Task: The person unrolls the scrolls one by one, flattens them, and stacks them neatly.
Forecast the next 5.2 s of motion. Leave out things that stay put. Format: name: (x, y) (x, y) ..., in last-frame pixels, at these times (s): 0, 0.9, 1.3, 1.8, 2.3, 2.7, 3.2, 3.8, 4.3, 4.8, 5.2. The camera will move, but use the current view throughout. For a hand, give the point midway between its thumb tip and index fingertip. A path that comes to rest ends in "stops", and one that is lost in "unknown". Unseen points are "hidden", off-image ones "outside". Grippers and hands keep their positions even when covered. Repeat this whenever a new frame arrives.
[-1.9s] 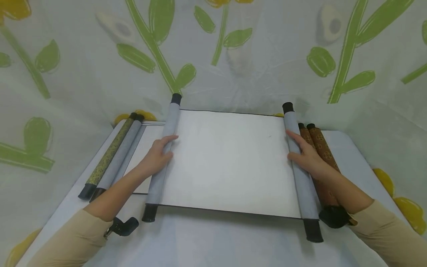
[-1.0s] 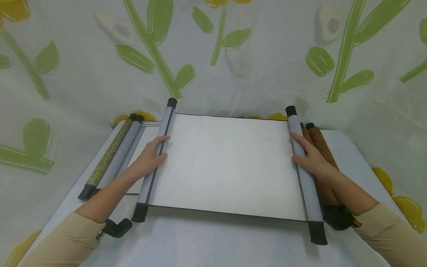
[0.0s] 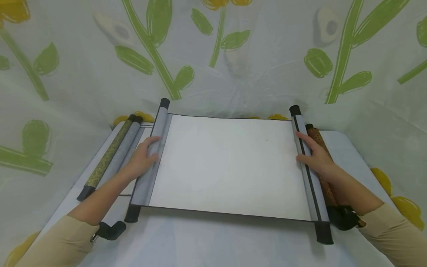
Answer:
gray scroll with white paper: (228, 165) (223, 165) (213, 162) (201, 155) (197, 155) (197, 158) stops
left hand: (156, 145) (145, 146) (138, 145) (129, 140) (128, 140) (130, 144) (131, 149) (138, 146) (149, 140) (162, 141) (176, 143)
right hand: (296, 144) (294, 144) (287, 142) (273, 134) (264, 134) (261, 136) (264, 143) (278, 143) (290, 148) (310, 152) (321, 158)

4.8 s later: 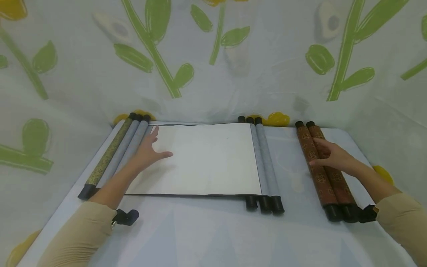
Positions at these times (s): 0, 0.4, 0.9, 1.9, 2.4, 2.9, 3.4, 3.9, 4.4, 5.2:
brown patterned scroll with white paper: (324, 166) (324, 166) (322, 168) (322, 166) (322, 166) (322, 165) (320, 166) (318, 166) (314, 167) (305, 167)
left hand: (162, 140) (176, 141) (196, 144) (249, 151) (272, 153) (290, 155) (304, 162) (310, 170) (314, 176) (315, 173)
right hand: (311, 150) (322, 156) (321, 159) (320, 159) (320, 159) (320, 160) (317, 160) (314, 161) (311, 163) (307, 163)

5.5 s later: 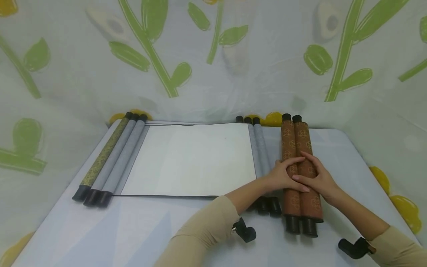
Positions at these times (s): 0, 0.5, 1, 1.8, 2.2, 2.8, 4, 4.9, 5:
brown patterned scroll with white paper: (298, 170) (285, 164) (270, 164) (250, 162) (245, 162) (240, 162) (236, 163) stops
left hand: (307, 173) (296, 166) (278, 161) (255, 154) (245, 154) (239, 152) (220, 149) (212, 150) (211, 149)
right hand: (299, 163) (285, 155) (269, 149) (248, 143) (250, 144) (246, 145) (255, 145) (261, 145) (262, 144)

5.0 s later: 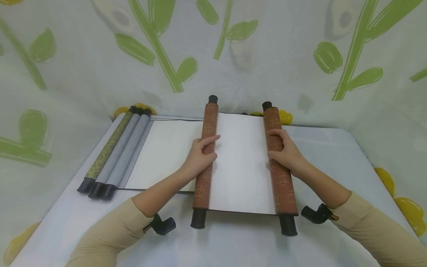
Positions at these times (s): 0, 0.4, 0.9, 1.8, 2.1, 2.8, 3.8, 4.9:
brown patterned scroll with white paper: (241, 161) (237, 161) (236, 163) (234, 162) (234, 162) (235, 163) (232, 163) (231, 162)
left hand: (216, 146) (215, 149) (205, 147) (194, 144) (196, 147) (187, 146) (179, 144) (174, 145)
right hand: (268, 143) (262, 146) (269, 145) (275, 142) (272, 144) (282, 143) (282, 142) (285, 144)

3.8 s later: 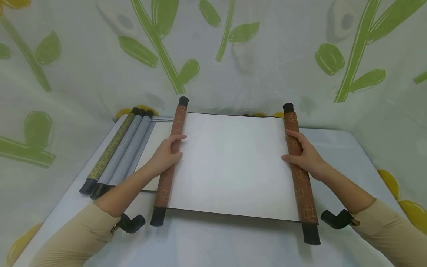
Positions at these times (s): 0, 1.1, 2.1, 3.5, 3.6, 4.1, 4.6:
brown patterned scroll with white paper: (234, 164) (233, 163) (231, 163) (223, 161) (221, 159) (213, 155) (209, 157)
left hand: (181, 145) (177, 146) (167, 145) (147, 140) (146, 139) stops
right hand: (284, 143) (287, 145) (294, 145) (297, 141) (297, 139) (284, 136) (276, 139)

